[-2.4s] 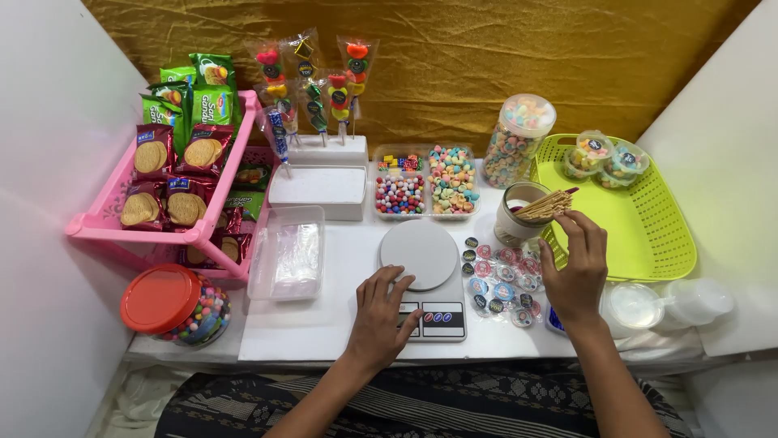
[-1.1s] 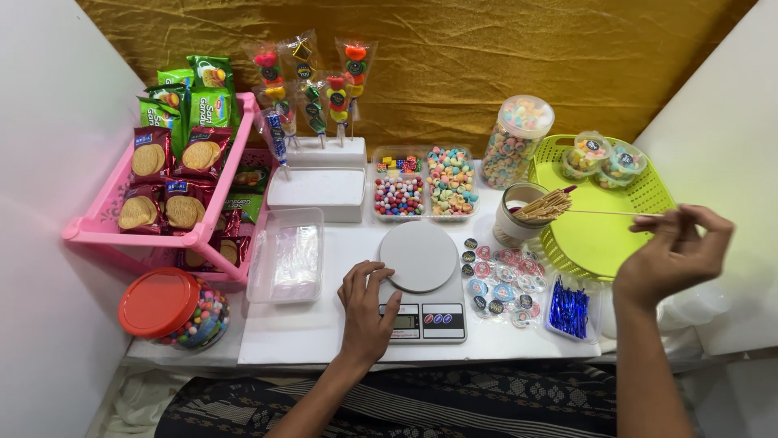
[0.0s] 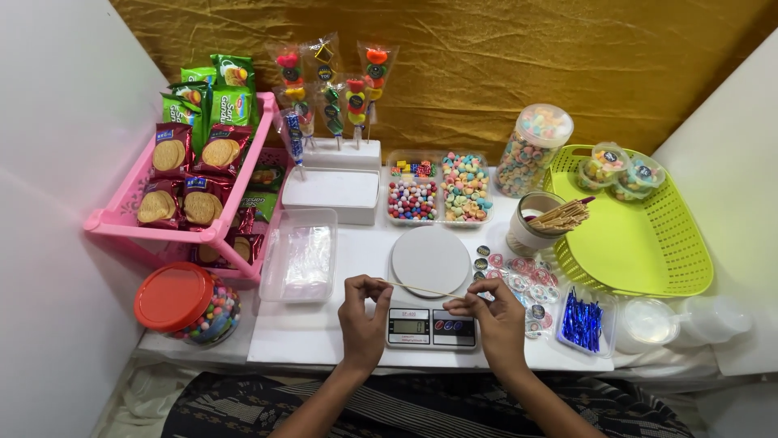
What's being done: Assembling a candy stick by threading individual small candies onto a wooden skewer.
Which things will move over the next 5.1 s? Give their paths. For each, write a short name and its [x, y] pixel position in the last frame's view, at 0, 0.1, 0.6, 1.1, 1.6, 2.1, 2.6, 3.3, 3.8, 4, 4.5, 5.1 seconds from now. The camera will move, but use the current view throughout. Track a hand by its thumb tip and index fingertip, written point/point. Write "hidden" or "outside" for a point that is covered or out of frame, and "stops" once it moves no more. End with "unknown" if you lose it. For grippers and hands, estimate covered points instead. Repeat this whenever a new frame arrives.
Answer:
wooden skewer: [422, 290] [422, 291] [421, 299] [434, 293] [427, 295] [432, 291] [443, 266] [432, 273] [442, 267] stops
red cube candy: hidden hidden hidden hidden hidden hidden [407, 199] [403, 254] [427, 165] [423, 153] hidden hidden
left hand: [392, 291]/[379, 285] [389, 291]/[380, 274] [395, 295]/[392, 297] [415, 174]/[417, 162] [425, 162]/[429, 163] [417, 157]/[426, 143] [407, 205]/[412, 197] [404, 251]/[411, 246] [428, 167]/[431, 164] [416, 158]/[431, 153] [405, 166]/[416, 167] [408, 160]/[412, 161]
right hand: [467, 295]/[470, 291] [470, 294]/[471, 291] [453, 307]/[447, 298] [463, 303]/[456, 298] [454, 308]/[451, 302] [462, 307]/[456, 302] [468, 295]/[460, 285] [463, 301]/[455, 299] [470, 295]/[461, 291] stops

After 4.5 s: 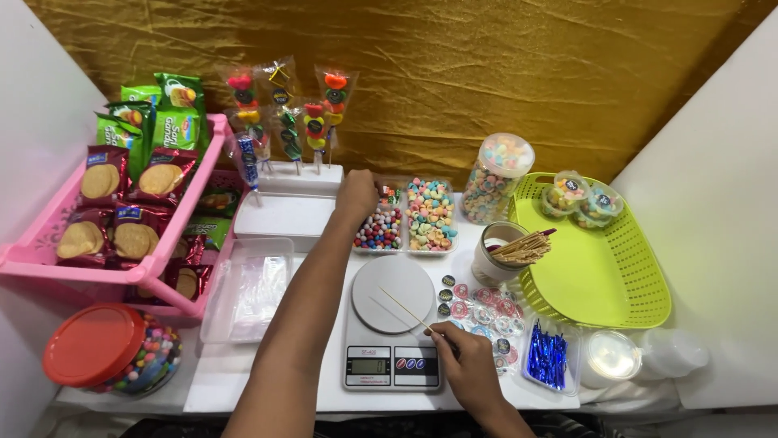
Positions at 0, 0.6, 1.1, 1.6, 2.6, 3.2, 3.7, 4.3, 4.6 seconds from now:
wooden skewer: [407, 310] [403, 310] [403, 309] [408, 311] [408, 311] [420, 298] [400, 309] [396, 312] [397, 315]
left hand: [369, 195]/[381, 195] [373, 188]/[377, 189] [378, 186]/[379, 188] [382, 186]/[381, 182] [374, 191]/[375, 193] [375, 220]/[372, 231] [359, 285]/[377, 283] [359, 294]/[373, 286] [360, 293]/[368, 287]
right hand: [434, 338]/[425, 333] [431, 337]/[424, 333] [431, 337]/[422, 333] [435, 337]/[428, 334] [436, 337]/[427, 334] [445, 331]/[437, 322] [429, 339]/[421, 337] stops

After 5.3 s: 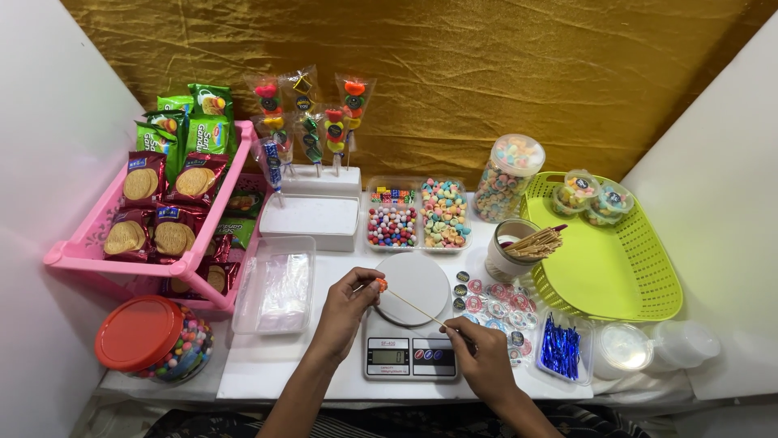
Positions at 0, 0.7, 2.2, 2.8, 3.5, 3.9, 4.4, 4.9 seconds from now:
orange cube candy: [381, 285] [381, 286] [378, 285] [378, 284] [386, 291] [404, 303] [425, 320] [416, 308]
left hand: [377, 287]/[385, 280] [375, 283]/[388, 278] [382, 289]/[385, 276] [381, 289]/[383, 276] [387, 296]/[385, 286] [402, 310]/[392, 293] [426, 324]/[417, 309] [419, 315]/[422, 312]
right hand: [448, 333]/[441, 332] [446, 336]/[439, 334] [438, 343]/[431, 340] [440, 344]/[432, 341] [441, 342]/[434, 339] [441, 343]/[433, 339] stops

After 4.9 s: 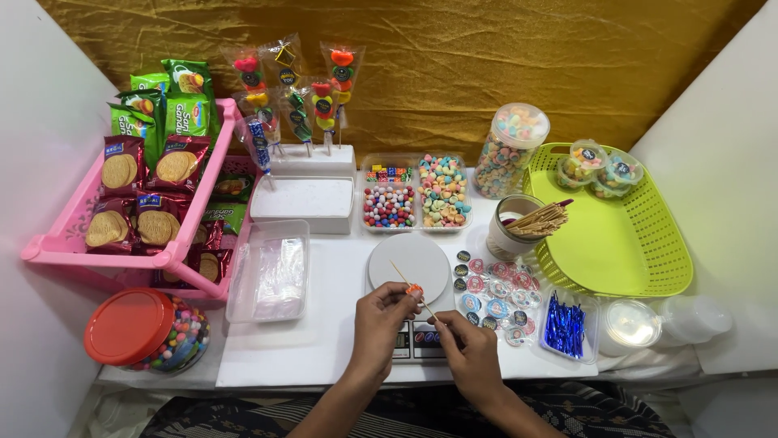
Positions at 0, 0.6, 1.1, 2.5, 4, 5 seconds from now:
wooden skewer: [413, 292] [427, 294] [437, 295] [434, 300] stops
orange cube candy: [415, 291] [436, 307] [443, 312] [441, 316] stops
green cube candy: hidden hidden hidden hidden [418, 254] [419, 276]
left hand: [418, 298]/[422, 294] [439, 313]/[442, 312] [440, 315]/[448, 311] [405, 172]/[408, 172] [412, 257]/[418, 250] [420, 289]/[423, 274]
right hand: [436, 328]/[427, 322] [448, 315]/[438, 293] [450, 314]/[432, 298] [445, 320]/[435, 310] stops

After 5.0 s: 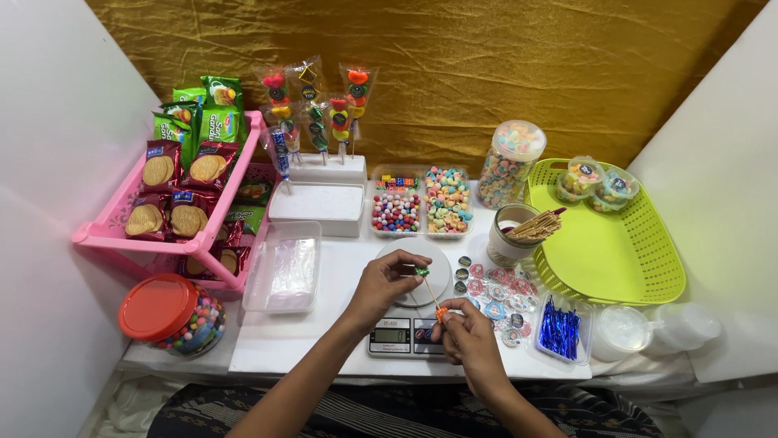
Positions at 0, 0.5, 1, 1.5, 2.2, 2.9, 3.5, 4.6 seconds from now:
green cube candy: [421, 271] [425, 286] [431, 305] [432, 309] stops
left hand: [421, 283]/[425, 269] [418, 292]/[415, 267] [424, 309]/[414, 291] [426, 313]/[416, 301] [428, 315]/[419, 303] [429, 315]/[428, 320] [430, 316]/[428, 319] [412, 294]/[412, 301]
right hand: [445, 316]/[436, 307] [442, 320]/[433, 311] [439, 321]/[430, 312] [437, 322]/[431, 310] [438, 317]/[434, 313] [437, 316]/[431, 314] [436, 315]/[427, 321] [445, 312]/[435, 317]

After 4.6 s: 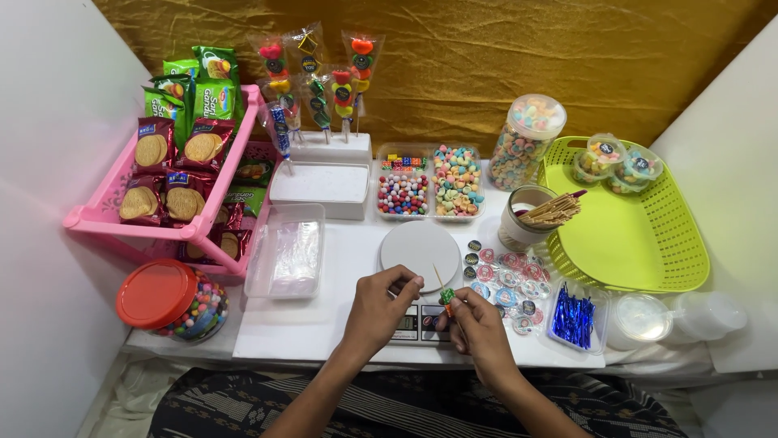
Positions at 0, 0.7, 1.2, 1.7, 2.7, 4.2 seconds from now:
left hand: [420, 283]/[420, 290] [416, 279]/[416, 284] [408, 201]/[409, 204] [390, 154]/[397, 153] [393, 162]/[392, 158] [417, 195]/[429, 182]

